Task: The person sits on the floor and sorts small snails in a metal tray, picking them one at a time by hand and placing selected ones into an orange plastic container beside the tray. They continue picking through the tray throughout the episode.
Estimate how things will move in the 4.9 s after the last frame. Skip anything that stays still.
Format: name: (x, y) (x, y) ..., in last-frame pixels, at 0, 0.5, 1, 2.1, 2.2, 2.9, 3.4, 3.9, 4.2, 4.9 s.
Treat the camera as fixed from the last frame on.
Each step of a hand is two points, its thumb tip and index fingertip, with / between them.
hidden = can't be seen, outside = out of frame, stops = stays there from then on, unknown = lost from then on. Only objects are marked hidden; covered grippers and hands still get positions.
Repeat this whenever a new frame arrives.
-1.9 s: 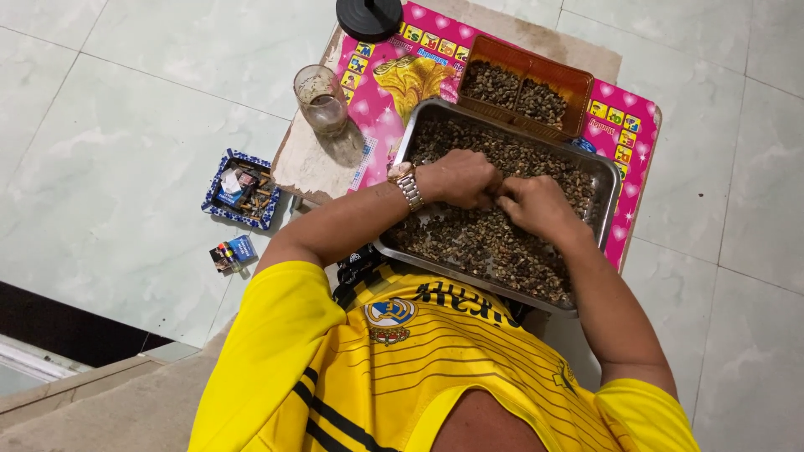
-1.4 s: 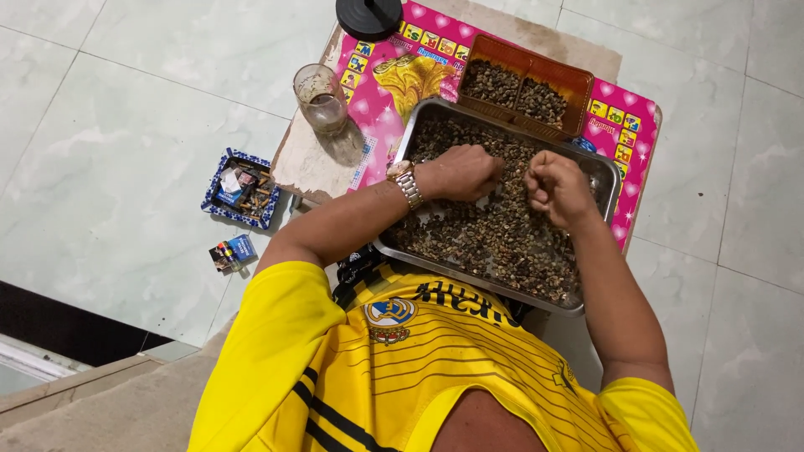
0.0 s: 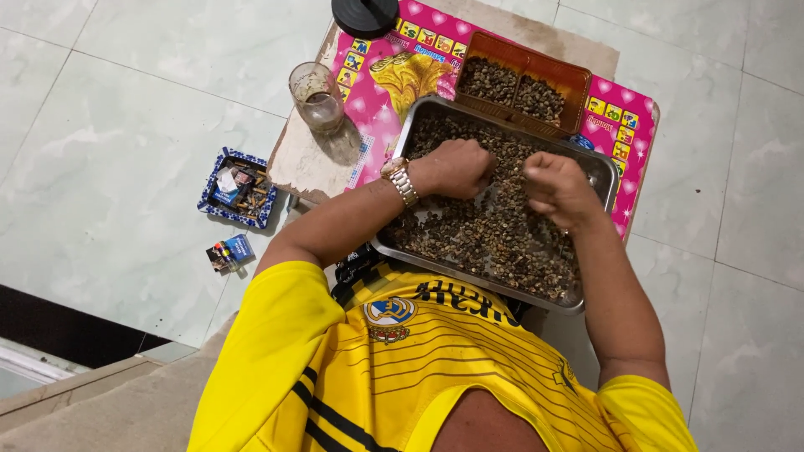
left hand: (483, 179)/(478, 177) (492, 159)/(494, 166) (577, 23)/(559, 65) (477, 181)/(478, 186) (486, 165)/(492, 169) (493, 145)/(504, 149) (482, 176)/(478, 175) (493, 159)/(497, 155) (490, 148)/(497, 157) (496, 170)/(482, 177)
right hand: (528, 169)/(526, 171) (526, 166)/(514, 184) (572, 40)/(553, 58) (515, 192)/(508, 190) (520, 177)/(513, 174) (504, 191)/(513, 174) (516, 168)/(516, 166) (522, 165)/(516, 160) (524, 165)/(517, 159) (535, 168)/(521, 170)

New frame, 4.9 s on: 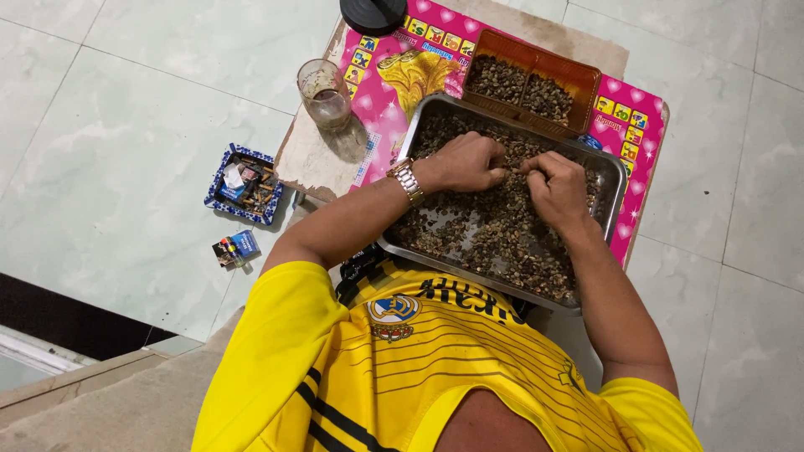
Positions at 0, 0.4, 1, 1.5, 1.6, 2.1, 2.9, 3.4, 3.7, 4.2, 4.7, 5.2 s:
left hand: (500, 169)/(486, 176) (490, 182)/(488, 178) (502, 157)/(502, 165) (505, 158)/(494, 173) (501, 165)/(495, 174) (487, 177)/(494, 176) (505, 146)/(502, 162) (489, 176)/(490, 172) (490, 179)/(491, 177) (498, 161)/(497, 163) (504, 157)/(488, 169) (490, 180)/(487, 180)
right hand: (539, 167)/(525, 169) (536, 169)/(524, 164) (520, 169)/(520, 171) (545, 160)/(538, 154) (540, 167)/(531, 159) (509, 192)/(509, 187) (558, 163)/(548, 166) (512, 188)/(517, 172) (509, 188)/(509, 182) (519, 172)/(523, 178) (533, 168)/(527, 167) (509, 190)/(508, 181)

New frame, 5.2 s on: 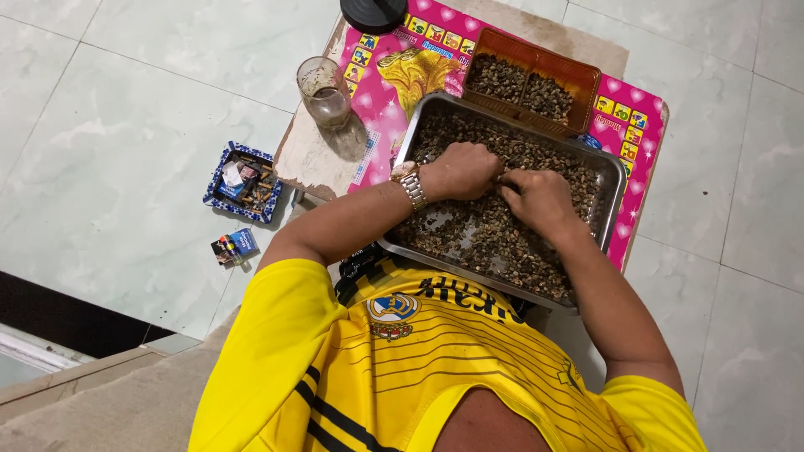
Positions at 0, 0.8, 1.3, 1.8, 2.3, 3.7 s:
left hand: (490, 180)/(487, 180) (511, 156)/(496, 167) (495, 180)/(492, 180) (488, 163)/(487, 153) (488, 176)/(483, 178) (489, 182)/(486, 183)
right hand: (509, 190)/(508, 181) (537, 162)/(529, 166) (512, 187)/(510, 178) (516, 179)/(518, 177) (527, 163)/(529, 171) (513, 187)/(514, 184)

